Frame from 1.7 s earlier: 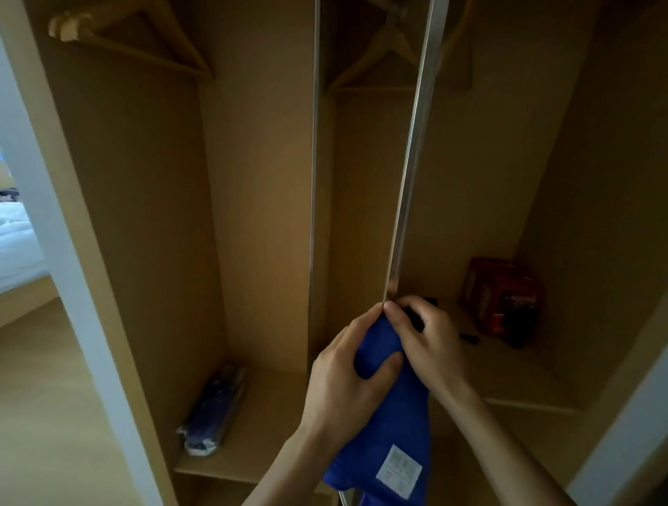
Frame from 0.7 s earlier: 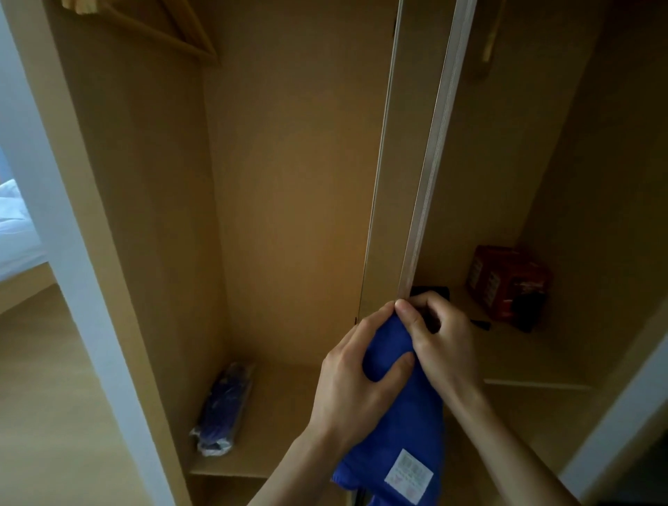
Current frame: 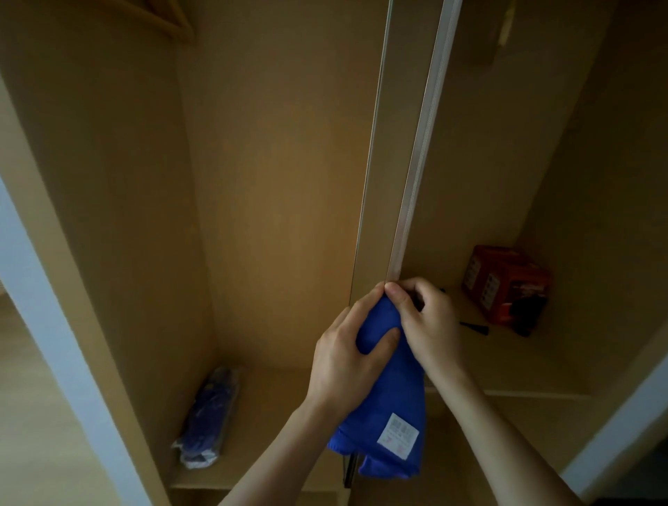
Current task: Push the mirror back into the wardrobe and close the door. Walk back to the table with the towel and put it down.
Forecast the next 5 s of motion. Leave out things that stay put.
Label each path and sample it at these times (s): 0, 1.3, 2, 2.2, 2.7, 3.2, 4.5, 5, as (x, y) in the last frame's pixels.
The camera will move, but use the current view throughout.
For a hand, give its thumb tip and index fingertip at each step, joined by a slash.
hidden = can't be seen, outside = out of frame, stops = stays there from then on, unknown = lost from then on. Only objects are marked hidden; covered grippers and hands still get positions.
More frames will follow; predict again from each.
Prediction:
blue towel with white label: (388, 392) (376, 329) (373, 362) (379, 385) outside outside hidden hidden
metal-framed sliding mirror: (389, 198) (379, 178) (373, 203) (373, 203) (373, 203) hidden hidden hidden
left hand: (394, 329)/(380, 283) (379, 279)/(369, 245) (371, 315)/(356, 286) (382, 336)/(377, 321) (508, 491)/(493, 462) outside unknown
right hand: (392, 283)/(388, 290) (377, 245)/(386, 273) (386, 310)/(391, 302) (391, 339)/(404, 334) (516, 478)/(518, 481) outside unknown

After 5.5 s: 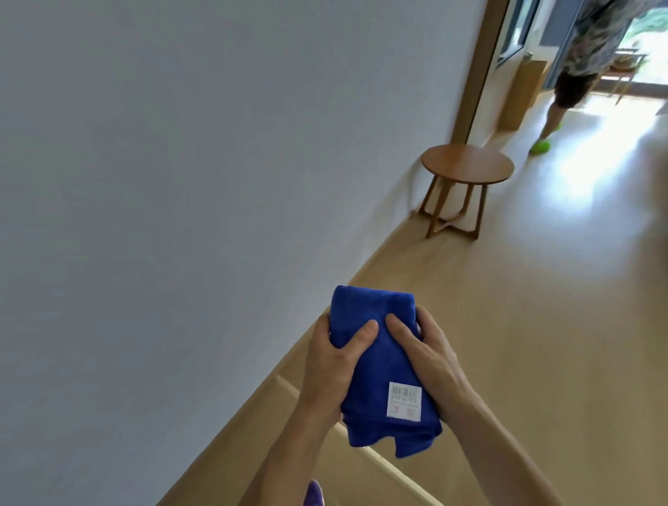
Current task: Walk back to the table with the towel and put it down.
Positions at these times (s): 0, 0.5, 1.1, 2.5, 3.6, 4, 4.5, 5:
blue towel with white label: (381, 368) (400, 269) (416, 222) (498, 140) (511, 111) (508, 105) (495, 103) (497, 109)
left hand: (378, 325)/(358, 313) (401, 239)/(391, 238) (419, 195)/(411, 199) (502, 122)/(493, 129) (510, 99)/(500, 108) (507, 94)/(498, 103) (489, 94)/(481, 101) (489, 101)/(483, 108)
right hand: (389, 316)/(385, 314) (413, 235)/(413, 243) (427, 197)/(427, 205) (507, 122)/(507, 130) (513, 101)/(512, 105) (509, 96)/(509, 99) (490, 97)/(490, 101) (487, 107)/(489, 110)

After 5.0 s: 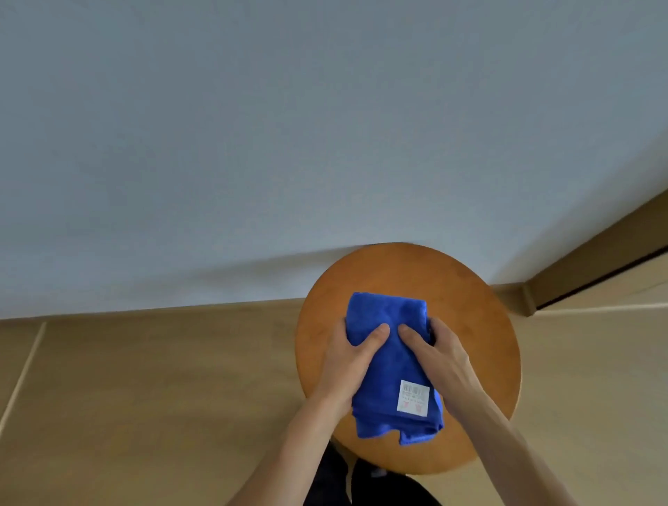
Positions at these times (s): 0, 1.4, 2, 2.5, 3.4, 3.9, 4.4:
blue towel with white label: (392, 367) (382, 338) (387, 345) (385, 345) (391, 350) stops
left hand: (389, 323)/(373, 316) (353, 306)/(368, 319) (358, 322)/(352, 307) (361, 330)/(348, 322) (359, 341)/(355, 310) (385, 343)/(381, 321) (376, 375)/(381, 347)
right hand: (401, 326)/(406, 335) (392, 318)/(388, 314) (416, 331)/(419, 325) (413, 339)/(422, 340) (431, 357)/(432, 326) (398, 345)/(410, 323) (420, 354)/(434, 337)

